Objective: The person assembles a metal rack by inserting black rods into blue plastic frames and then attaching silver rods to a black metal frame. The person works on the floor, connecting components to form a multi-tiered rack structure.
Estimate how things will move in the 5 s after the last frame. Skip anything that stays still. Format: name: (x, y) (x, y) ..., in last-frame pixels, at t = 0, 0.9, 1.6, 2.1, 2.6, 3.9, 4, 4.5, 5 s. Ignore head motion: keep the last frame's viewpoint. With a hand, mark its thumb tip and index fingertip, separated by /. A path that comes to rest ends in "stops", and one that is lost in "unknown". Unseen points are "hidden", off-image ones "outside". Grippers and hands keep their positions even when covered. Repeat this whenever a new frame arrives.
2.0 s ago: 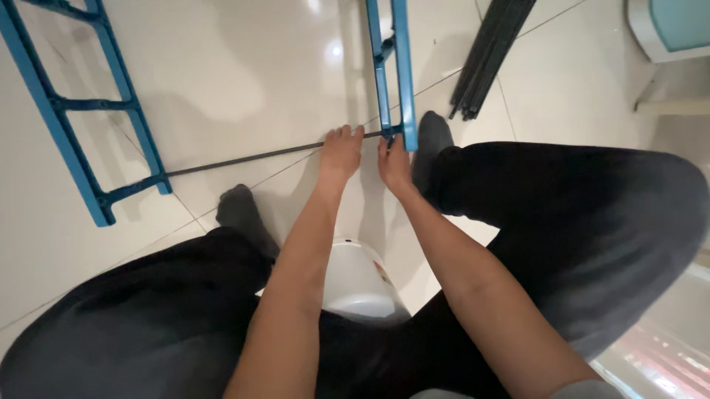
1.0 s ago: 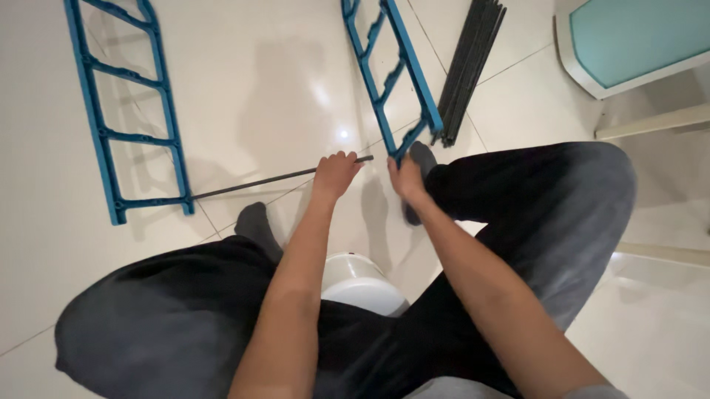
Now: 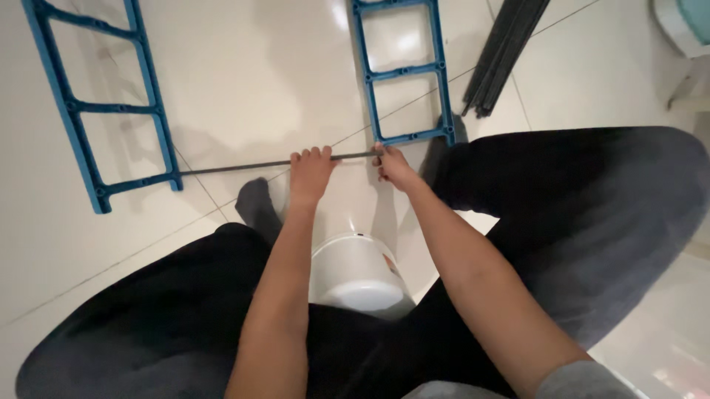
blue plastic ladder frame: (102, 78) (98, 101) (149, 125) (216, 122) (241, 109) (236, 99) stops
blue plastic ladder frame: (403, 58) (378, 51) stops
black rod: (277, 164) (282, 164) (344, 148) (374, 148) (358, 153) (346, 159) (347, 158) (338, 150) (346, 181)
left hand: (338, 162)/(325, 155) (289, 166)/(282, 163) (329, 160)/(335, 156) (355, 173)/(365, 164) (348, 173)/(348, 174) (296, 186)/(298, 165) stops
right hand: (377, 143)/(372, 152) (375, 124)/(363, 128) (332, 189)/(329, 160) (337, 171)/(340, 152) (342, 171)/(342, 168) (321, 174)/(304, 172) (318, 172)/(304, 171) (300, 172)/(298, 169) (318, 160)/(318, 187)

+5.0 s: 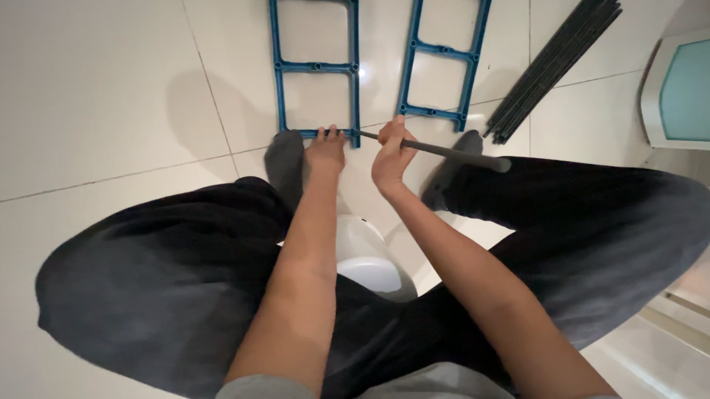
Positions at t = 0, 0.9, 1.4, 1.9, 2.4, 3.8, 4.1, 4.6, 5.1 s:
black rod: (422, 146) (425, 142) (411, 132) (410, 139) (410, 145) (415, 149) (424, 142) (524, 98) (450, 96)
left hand: (339, 147)/(342, 131) (335, 149)/(342, 131) (337, 149)/(344, 132) (338, 152)/(348, 129) (337, 156)/(349, 130) (341, 152)/(356, 128) (340, 157)/(355, 129) (341, 169)/(353, 143) (384, 151)/(384, 139)
right hand: (402, 120)/(390, 146) (390, 119)/(397, 144) (395, 121)/(399, 124) (383, 117)/(378, 132) (379, 120)/(372, 134) (378, 121)/(376, 137) (380, 119)/(382, 140) (416, 94)/(414, 122) (424, 125)/(421, 140)

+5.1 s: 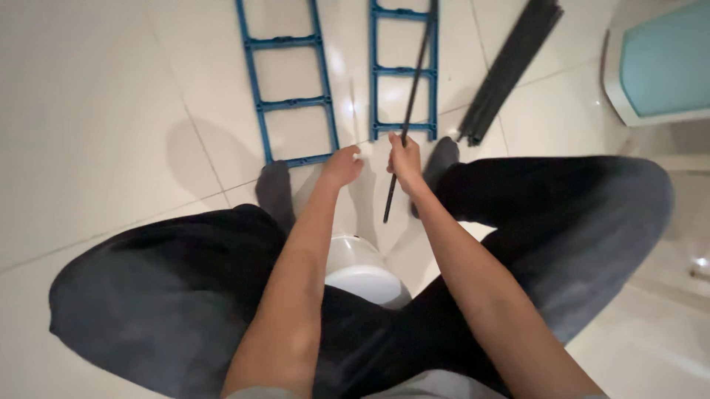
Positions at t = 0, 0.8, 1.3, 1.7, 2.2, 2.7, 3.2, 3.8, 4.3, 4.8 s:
blue plastic ladder frame: (404, 55) (404, 55) (404, 55) (404, 55) (404, 55) (404, 55) (404, 55) (407, 38) (403, 43) (381, 46)
black rod: (412, 105) (411, 72) (450, 70) (495, 71) hidden hidden hidden hidden hidden hidden
left hand: (362, 162)/(361, 152) (403, 153)/(399, 147) (407, 162)/(406, 153) (384, 148)/(384, 135) (367, 145)/(368, 122) (355, 150)/(354, 139) (327, 163)/(330, 145) (313, 151)/(306, 135) (317, 153)/(305, 135) (336, 132)/(328, 122)
right hand: (392, 134)/(392, 148) (408, 182)/(398, 179) (416, 169)/(412, 170) (457, 132)/(453, 132) (486, 122)/(491, 121) (452, 120)/(458, 116) (419, 121)/(425, 123) (420, 111)/(430, 120) (415, 112)/(416, 117) (414, 139)/(409, 146)

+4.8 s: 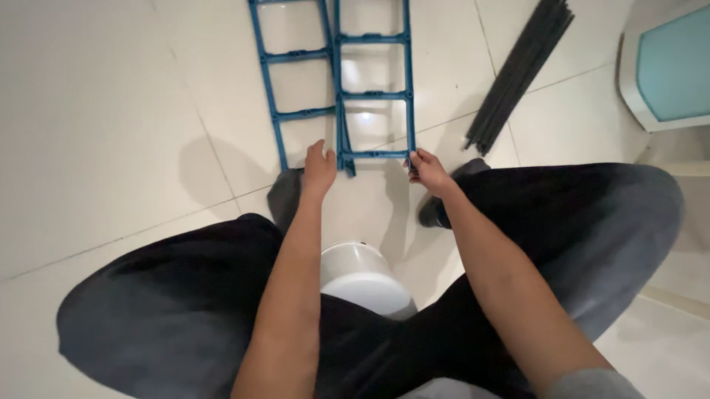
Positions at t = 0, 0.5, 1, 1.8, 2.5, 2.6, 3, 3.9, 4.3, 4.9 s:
blue plastic ladder frame: (300, 72) (300, 72) (307, 87) (303, 70) (296, 45) (308, 44) (406, 60) (554, 23) (630, 33) (653, 61)
blue plastic ladder frame: (374, 64) (314, 86) (307, 82) (292, 52) (295, 15) (312, 13) (440, 41) outside outside outside
left hand: (331, 150)/(323, 139) (308, 178)/(294, 165) (296, 171)/(285, 165) (296, 178)/(295, 179) (304, 178)/(294, 163) (306, 175)/(304, 163) (333, 155)/(334, 145) (419, 143)/(425, 125) (468, 148)/(476, 130) (505, 164)/(508, 147)
right hand: (411, 155)/(406, 163) (370, 163)/(365, 168) (355, 164)/(363, 154) (355, 168)/(358, 168) (362, 169)/(364, 157) (368, 172)/(369, 159) (397, 180)/(399, 172) (479, 175)/(481, 172) (513, 180)/(514, 176) (530, 196)/(543, 191)

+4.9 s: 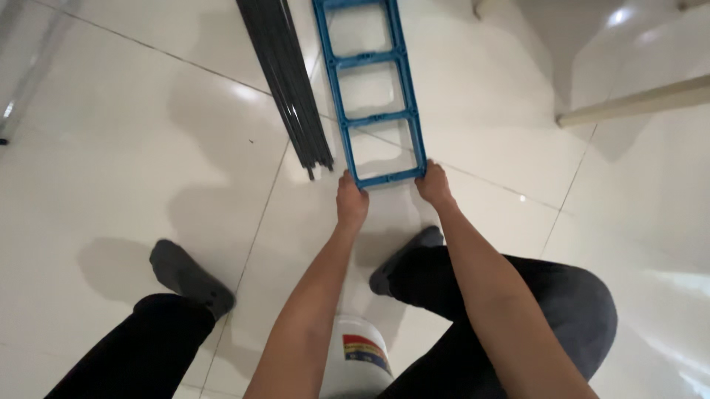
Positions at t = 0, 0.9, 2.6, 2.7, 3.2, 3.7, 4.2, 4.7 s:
blue plastic ladder frame: (367, 69) outside stops
blue plastic ladder frame: (368, 65) outside stops
black metal rack with silver bars: (20, 61) (20, 61) (20, 61) (20, 61) outside outside outside outside
left hand: (358, 193)/(350, 171) (346, 207)/(328, 192) outside outside outside outside outside unknown
right hand: (417, 179)/(427, 163) (415, 176)/(428, 149) (61, 269)/(54, 225) (51, 240)/(41, 200) unknown

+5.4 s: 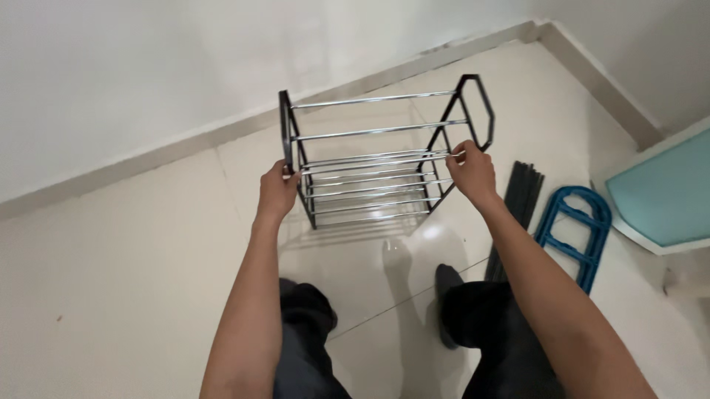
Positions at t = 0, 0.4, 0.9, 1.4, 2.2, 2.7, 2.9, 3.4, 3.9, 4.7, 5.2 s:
black metal rack with silver bars: (377, 153) (394, 159) (410, 155) (406, 155) (402, 160) (381, 170) (367, 168) (352, 167) (349, 162) (341, 174) (342, 176)
silver rod: (379, 162) (409, 168) (424, 171) (422, 174) (418, 173) (395, 175) (380, 179) (350, 178) (336, 178) (328, 207) (330, 207)
left hand: (299, 175)/(291, 167) (323, 184)/(313, 175) (331, 189)/(325, 176) (332, 190)/(324, 186) (327, 194)/(318, 170) (304, 193)/(298, 173) (294, 187)/(280, 177) (367, 197)/(363, 182) (433, 185)/(433, 175) (424, 190)/(428, 187) (430, 187)/(423, 183)
right hand: (446, 160)/(453, 156) (366, 187)/(362, 166) (339, 191)/(337, 187) (341, 194)/(333, 189) (338, 193)/(339, 186) (417, 180)/(420, 166) (461, 179)/(469, 176) (448, 173)/(450, 172) (441, 179)/(442, 176) (437, 181)/(430, 182) (439, 181)/(431, 177)

